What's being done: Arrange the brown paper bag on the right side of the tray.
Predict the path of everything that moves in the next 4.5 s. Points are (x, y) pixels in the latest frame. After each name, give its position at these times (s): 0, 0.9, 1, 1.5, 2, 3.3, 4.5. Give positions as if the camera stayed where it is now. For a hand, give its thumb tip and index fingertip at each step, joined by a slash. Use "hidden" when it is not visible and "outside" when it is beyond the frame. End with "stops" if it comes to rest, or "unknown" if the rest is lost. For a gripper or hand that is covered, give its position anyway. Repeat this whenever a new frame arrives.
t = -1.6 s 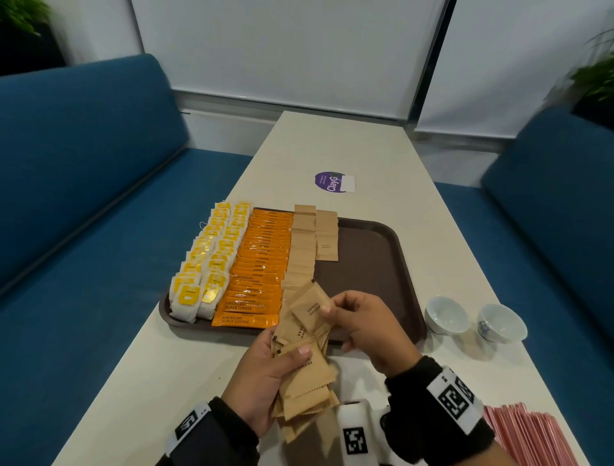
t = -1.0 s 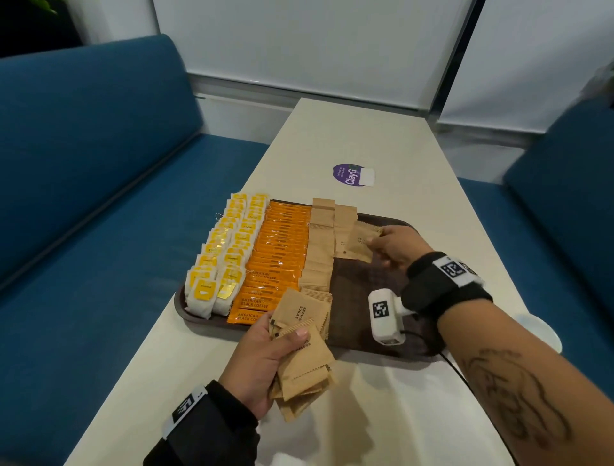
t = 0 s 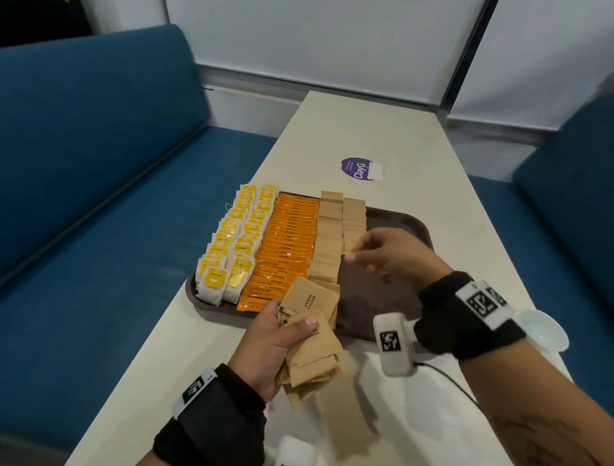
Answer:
stack of brown paper packets: (311, 348) (311, 371) (307, 366) (295, 346) (293, 345) (332, 353) (314, 324)
brown paper packet: (310, 299) (359, 278) (373, 259) (356, 249) (354, 246) (362, 253) hidden
brown paper packet: hidden hidden hidden hidden hidden (341, 318) (356, 255)
left hand: (317, 323)/(312, 295) (319, 340)/(314, 315) (314, 335)/(309, 311) (301, 319)/(296, 294) (298, 320)/(292, 298) (336, 358)/(326, 303) (316, 325)/(305, 283)
right hand: (342, 256)/(351, 253) (373, 276)/(373, 280) (379, 268)/(381, 264) (362, 245)/(364, 239) (360, 238)/(363, 234) (335, 336)/(350, 330) (363, 247)/(362, 247)

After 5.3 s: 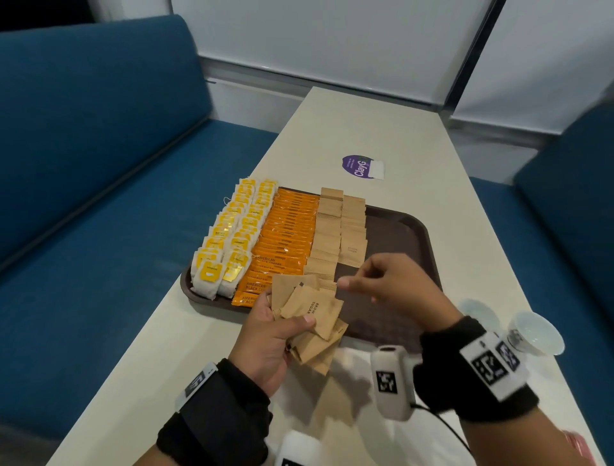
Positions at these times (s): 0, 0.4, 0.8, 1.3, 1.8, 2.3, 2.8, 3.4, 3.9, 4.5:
stack of brown paper packets: (310, 325) (331, 343) (323, 335) (311, 322) (308, 318) (321, 342) (324, 343) (313, 323) (317, 320) (326, 350)
brown paper packet: (313, 310) (334, 315) (380, 266) (353, 259) (351, 259) (357, 262) (357, 262) hidden hidden hidden
brown paper packet: hidden hidden (322, 329) (310, 315) (307, 310) (325, 322) (358, 287) (351, 261) (351, 261) (357, 266)
brown paper packet: hidden hidden hidden hidden hidden hidden (331, 349) (318, 327) (322, 319) (337, 329)
left hand: (315, 321)/(300, 280) (333, 348)/(325, 292) (324, 342)/(313, 292) (313, 327)/(301, 282) (310, 321)/(300, 279) (333, 336)/(315, 292) (329, 350)/(320, 300) (319, 329)/(306, 284) (323, 322)/(309, 281) (331, 342)/(319, 299)
right hand: (335, 282)/(355, 285) (340, 325)/(356, 324) (394, 258)/(396, 261) (356, 251)/(360, 252) (352, 245)/(362, 249) (325, 324)/(341, 324) (364, 288)/(377, 292) (354, 256)/(360, 253) (352, 244)/(364, 248) (331, 347)/(348, 342)

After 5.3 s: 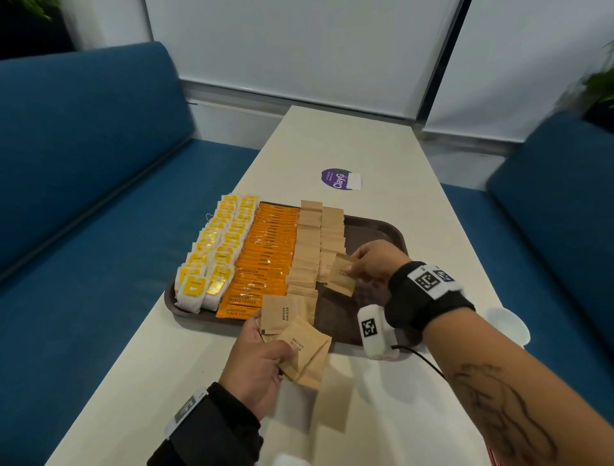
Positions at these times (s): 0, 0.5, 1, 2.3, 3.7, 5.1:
stack of brown paper packets: (296, 341) (292, 334) (305, 334) (285, 334) (291, 325) (288, 332)
brown paper packet: (342, 275) (330, 274) (332, 272) hidden hidden hidden
brown paper packet: (301, 345) (298, 338) (312, 331) (332, 276) hidden hidden
brown paper packet: hidden hidden hidden (298, 351) (341, 290) (331, 286)
brown paper packet: hidden hidden hidden (275, 313) (299, 326) (319, 348)
left hand: (296, 350)/(285, 301) (296, 341)/(283, 297) (310, 334)/(295, 293) (286, 351)/(274, 299) (281, 317)/(281, 296) (290, 327)/(288, 311)
right hand: (346, 271)/(345, 267) (333, 270)/(335, 272) (313, 297)/(331, 294) (339, 270)/(341, 274) (344, 285)/(349, 288) (320, 360)/(335, 355)

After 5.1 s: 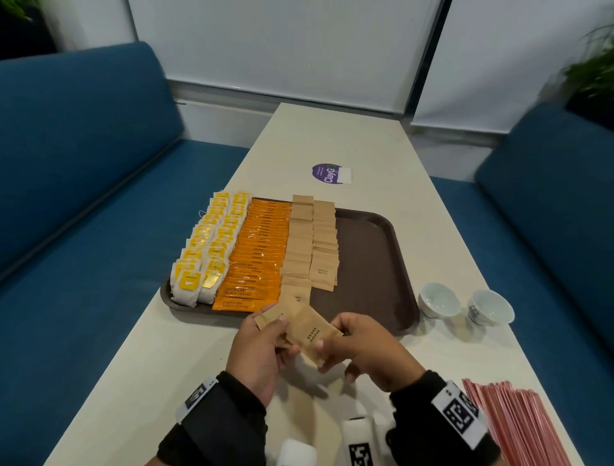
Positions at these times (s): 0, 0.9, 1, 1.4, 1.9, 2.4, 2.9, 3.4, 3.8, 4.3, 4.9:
stack of brown paper packets: (283, 320) (279, 315) (280, 315) (286, 317) (298, 329) hidden hidden hidden hidden hidden hidden
brown paper packet: (313, 333) (323, 282) (322, 281) (321, 277) (321, 277) hidden hidden hidden hidden hidden hidden
brown paper packet: hidden (282, 309) (283, 309) (292, 308) (319, 314) (331, 286) (323, 289) (323, 279) stops
brown paper packet: hidden hidden hidden hidden (293, 336) (286, 330) (289, 325) (297, 328) (312, 328) (321, 297) (322, 306)
left hand: (284, 316)/(282, 300) (275, 314)/(271, 297) (275, 314)/(270, 297) (285, 312)/(275, 296) (308, 335)/(300, 317) (291, 328)/(284, 311) (294, 325)/(290, 302) (289, 315)/(292, 308) (294, 316)/(294, 320) (294, 319)/(299, 316) (276, 315)/(280, 301)
right hand: (314, 344)/(329, 339) (330, 277)/(332, 276) (327, 276)/(329, 275) (310, 262)/(328, 266) (329, 324)/(343, 324) (337, 278)/(339, 273) (328, 281)/(331, 281) (314, 329)/(326, 325) (313, 340)/(324, 340) (335, 290)/(335, 284) (331, 287)/(332, 283)

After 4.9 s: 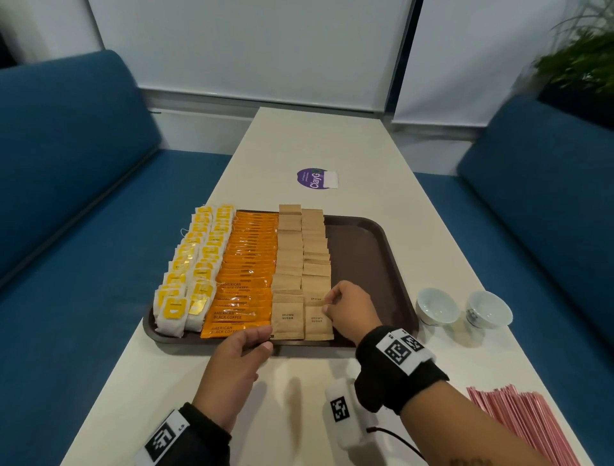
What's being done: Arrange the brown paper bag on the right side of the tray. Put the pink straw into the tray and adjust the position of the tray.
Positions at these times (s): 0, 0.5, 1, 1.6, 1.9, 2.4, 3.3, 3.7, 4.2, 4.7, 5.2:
bundle of pink straws: (523, 425) (523, 425) (521, 453) (498, 414) (489, 410) (477, 409) (391, 361) (378, 356) (371, 348) (378, 339) (375, 337)
left hand: (270, 340)/(274, 323) (345, 359)/(352, 353) (497, 434)/(496, 439) (505, 430)/(517, 448) (497, 428)/(504, 446) (489, 438)/(508, 448) (423, 377)/(413, 342) (403, 366)/(405, 321) (398, 358)/(404, 332) (382, 314)/(365, 300) (357, 333)/(387, 336)
right hand: (326, 301)/(326, 297) (371, 341)/(393, 321) (500, 444)/(551, 433) (508, 422)/(499, 417) (510, 418)/(493, 418) (497, 418)/(487, 416) (381, 351)/(363, 354) unknown

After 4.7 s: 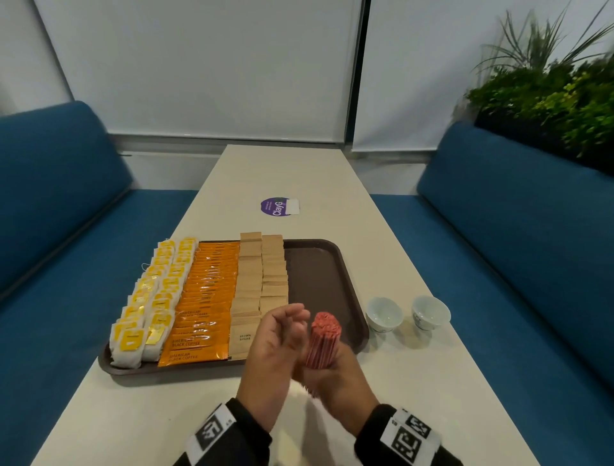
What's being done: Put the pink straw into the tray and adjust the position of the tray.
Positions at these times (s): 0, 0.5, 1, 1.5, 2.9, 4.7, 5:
bundle of pink straws: (321, 346) (320, 345) (311, 344) (305, 315) (311, 281) (304, 282) (305, 280)
left hand: (306, 317)/(305, 310) (302, 343)/(328, 342) (298, 351)/(324, 347) (314, 299)/(310, 291) (309, 293)/(305, 294) (310, 312)/(311, 311) (311, 311)/(312, 309)
right hand: (284, 373)/(294, 359) (280, 370)/(288, 352) (277, 360)/(288, 350) (284, 330)/(278, 317) (317, 289)/(317, 273) (301, 258)/(297, 250) (302, 258)/(290, 257)

